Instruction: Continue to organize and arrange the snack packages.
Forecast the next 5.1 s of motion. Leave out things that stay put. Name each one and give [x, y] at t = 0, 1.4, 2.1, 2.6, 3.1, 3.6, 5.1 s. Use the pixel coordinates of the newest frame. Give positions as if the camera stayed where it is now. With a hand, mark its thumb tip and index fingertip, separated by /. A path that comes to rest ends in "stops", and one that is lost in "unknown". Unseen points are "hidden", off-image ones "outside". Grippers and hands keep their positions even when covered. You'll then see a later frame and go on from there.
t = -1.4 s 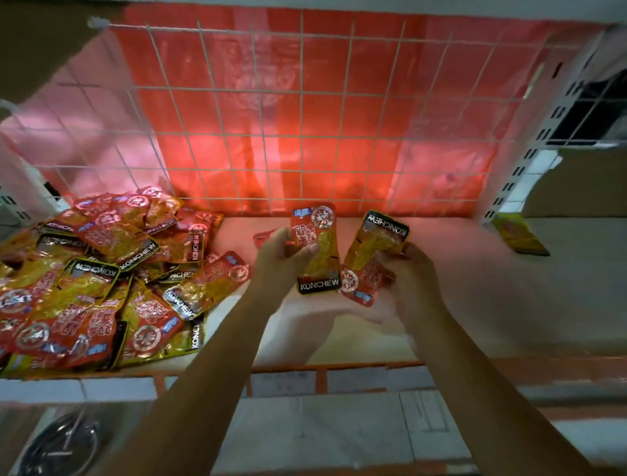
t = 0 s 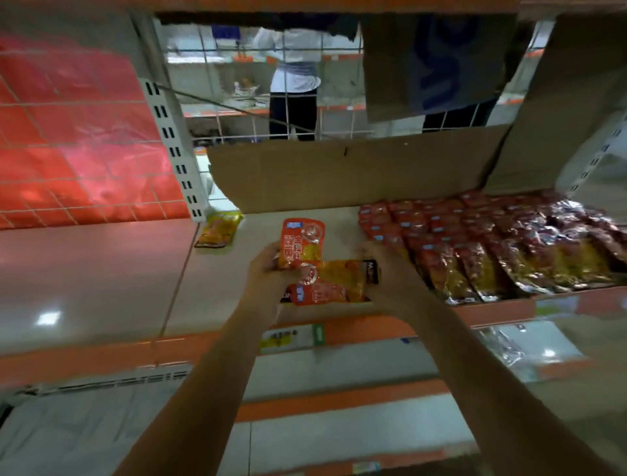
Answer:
red and yellow snack packet: [300, 257] [403, 270] [412, 272] stops
red and yellow snack packet: [333, 281] [418, 264] hidden hidden hidden hidden hidden
left hand: [314, 271]/[302, 246] [396, 268]/[381, 258] [409, 259]/[381, 236] [411, 261]/[382, 231] [295, 273]/[276, 248] outside outside
right hand: [351, 282]/[350, 245] [423, 253]/[415, 243] [431, 270]/[434, 229] [425, 261]/[422, 231] [317, 274]/[303, 248] [12, 314]/[2, 292] outside

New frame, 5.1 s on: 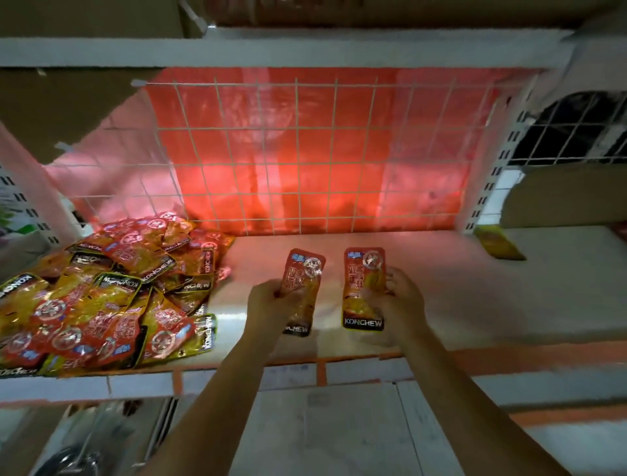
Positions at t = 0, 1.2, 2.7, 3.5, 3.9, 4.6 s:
red and yellow snack packet: [301, 292] outside outside outside outside hidden
red and yellow snack packet: [363, 288] outside [606, 236] [602, 229] [602, 229] hidden
left hand: [300, 293]/[299, 295] [612, 279]/[601, 269] [625, 259]/[605, 251] outside/[618, 253] outside/[604, 232] [380, 336]/[363, 318]
right hand: [355, 293]/[366, 273] outside [625, 253]/[610, 240] outside outside/[626, 247] [419, 318]/[397, 295]

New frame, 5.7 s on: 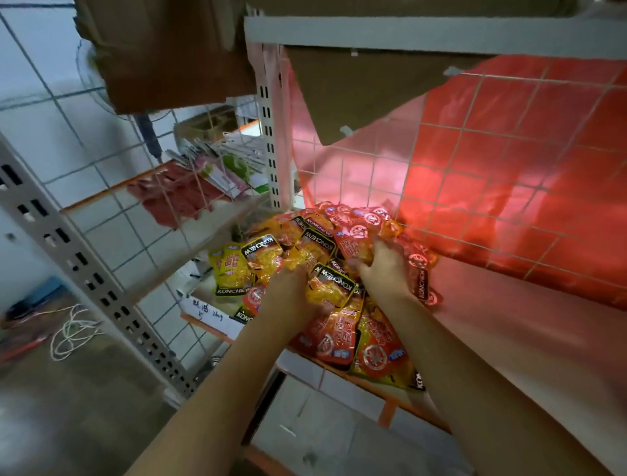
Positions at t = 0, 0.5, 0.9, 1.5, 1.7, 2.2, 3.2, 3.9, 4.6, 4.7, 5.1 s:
red and yellow snack packet: [325, 292] [335, 271] [416, 322] outside outside outside outside outside outside stops
red and yellow snack packet: [357, 248] [403, 277] [479, 305] outside outside outside outside outside hidden hidden hidden
left hand: [331, 306]/[306, 275] [338, 272]/[328, 259] [437, 297]/[439, 292] outside outside outside outside outside outside outside outside
right hand: [348, 257]/[370, 237] [385, 283]/[394, 270] [457, 318]/[468, 291] outside outside outside outside unknown

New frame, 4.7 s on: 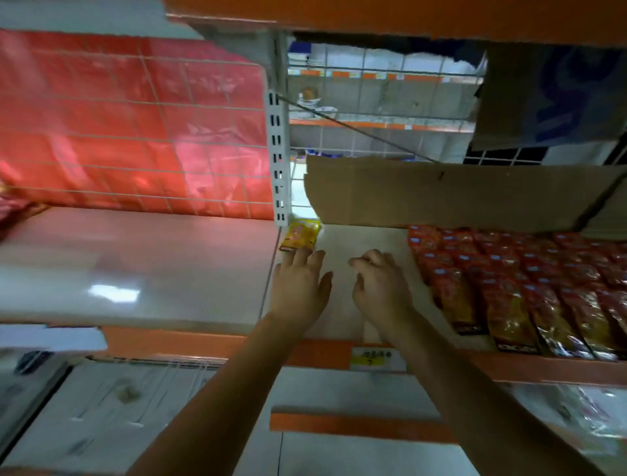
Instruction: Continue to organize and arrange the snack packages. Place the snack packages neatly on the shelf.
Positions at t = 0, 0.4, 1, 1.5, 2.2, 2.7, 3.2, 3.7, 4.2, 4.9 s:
red and yellow snack packet: hidden hidden hidden outside outside outside outside [119, 236] [306, 271] [404, 290]
red and yellow snack packet: hidden hidden hidden outside outside outside [55, 248] [173, 269] [369, 275] [460, 303]
left hand: [323, 283]/[315, 266] [95, 284]/[100, 271] outside outside outside outside outside/[12, 221] [119, 242]/[128, 232] [303, 273]/[304, 262] [404, 293]/[404, 285]
right hand: [357, 277]/[346, 257] [147, 282]/[146, 262] outside outside outside outside [40, 246]/[28, 218] [154, 263]/[157, 243] [366, 265]/[372, 250] [469, 294]/[475, 251]

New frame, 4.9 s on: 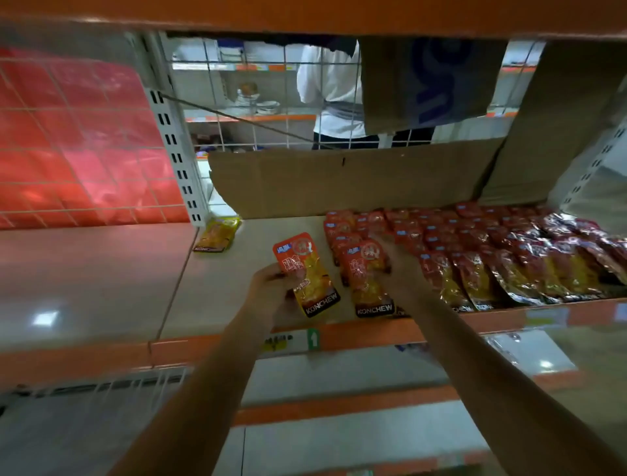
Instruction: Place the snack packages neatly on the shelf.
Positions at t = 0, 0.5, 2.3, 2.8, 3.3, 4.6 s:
red and yellow snack packet: [306, 274] [312, 271] [315, 230] [314, 230] [314, 230] hidden
red and yellow snack packet: [367, 279] [365, 286] [363, 296] [363, 296] [363, 296] hidden
left hand: [306, 276]/[306, 269] [310, 274]/[309, 265] [340, 246]/[327, 219] unknown
right hand: [368, 270]/[370, 229] [369, 278]/[364, 260] [374, 224]/[374, 226] unknown

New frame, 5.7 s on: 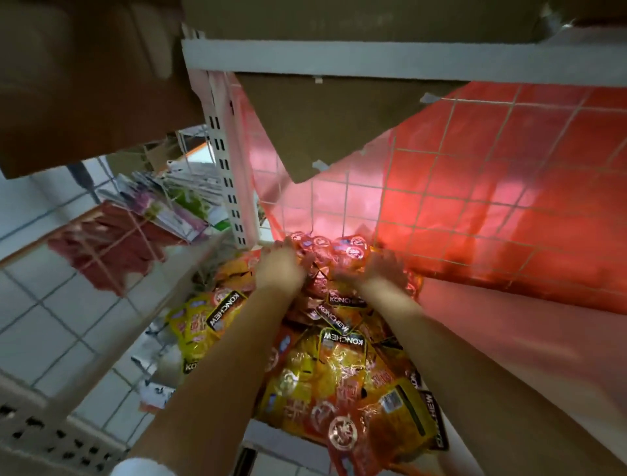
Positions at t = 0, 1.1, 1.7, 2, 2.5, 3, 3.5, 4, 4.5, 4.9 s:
red and yellow snack packet: [311, 257] [339, 293] outside outside outside outside outside outside outside outside
red and yellow snack packet: [349, 268] [422, 317] outside outside outside outside outside outside hidden hidden
left hand: [310, 253]/[287, 242] [329, 299]/[324, 289] outside outside outside outside outside outside outside outside
right hand: [331, 270]/[371, 246] [411, 307]/[427, 288] outside outside outside outside outside outside outside outside

